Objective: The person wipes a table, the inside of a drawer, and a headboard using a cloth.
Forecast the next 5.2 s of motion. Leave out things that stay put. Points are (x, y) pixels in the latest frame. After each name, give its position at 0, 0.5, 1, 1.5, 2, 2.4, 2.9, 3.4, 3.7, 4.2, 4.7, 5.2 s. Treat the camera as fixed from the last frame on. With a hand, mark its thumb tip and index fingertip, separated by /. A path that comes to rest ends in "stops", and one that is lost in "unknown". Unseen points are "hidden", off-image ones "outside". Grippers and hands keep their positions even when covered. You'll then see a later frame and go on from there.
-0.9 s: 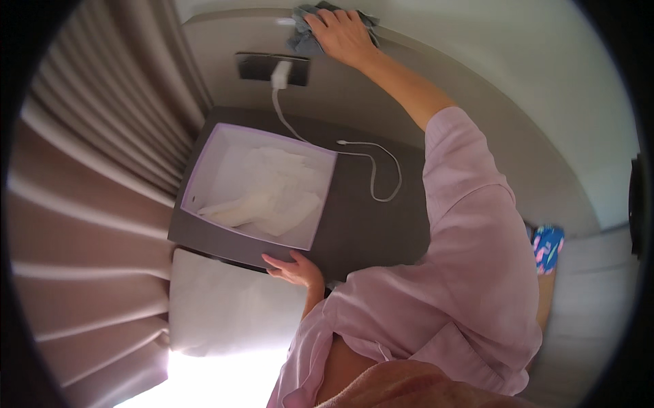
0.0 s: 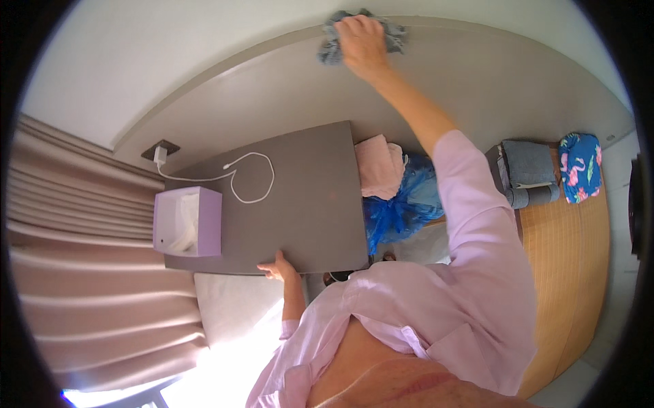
gray cleaning cloth: (358, 36) (364, 32) (454, 32) (481, 38) (554, 65) (537, 87) (556, 122) (497, 140) (476, 122) (534, 51) (442, 119) (395, 68)
left hand: (277, 254)/(256, 268) (279, 251)/(259, 266) (322, 317)/(308, 322) (361, 287)/(359, 288) (444, 123)/(449, 103) (493, 60)/(506, 51) (487, 59)/(501, 51) (488, 61)/(504, 52) (495, 59)/(509, 55) (410, 283)/(399, 285) (461, 312)/(461, 311) (479, 287)/(478, 286)
right hand: (352, 36)/(347, 25) (349, 38)/(337, 28) (444, 36)/(446, 23) (468, 34)/(474, 23) (552, 64)/(559, 57) (531, 86)/(539, 85) (553, 113)/(559, 118) (503, 137)/(498, 135) (489, 110)/(476, 102) (520, 55)/(531, 46) (444, 129)/(435, 126) (396, 75)/(389, 74)

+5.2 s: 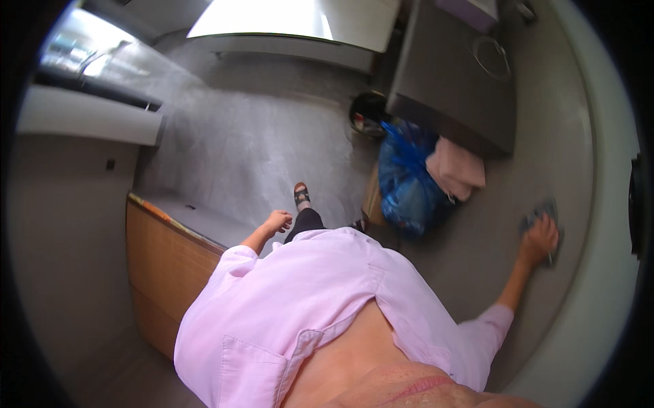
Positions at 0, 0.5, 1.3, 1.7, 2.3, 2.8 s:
gray cleaning cloth: (542, 226) (443, 136) (298, 65) (238, 42) (221, 26) (186, 22)
left hand: (291, 217)/(292, 218) (251, 219)/(254, 222) (233, 158)/(235, 159) (215, 146)/(217, 147) (174, 100)/(177, 101) (168, 84)/(170, 85)
right hand: (535, 224)/(539, 217) (421, 185)/(421, 188) (292, 52)/(286, 63) (237, 32)/(232, 43) (220, 20)/(222, 28) (180, 22)/(184, 23)

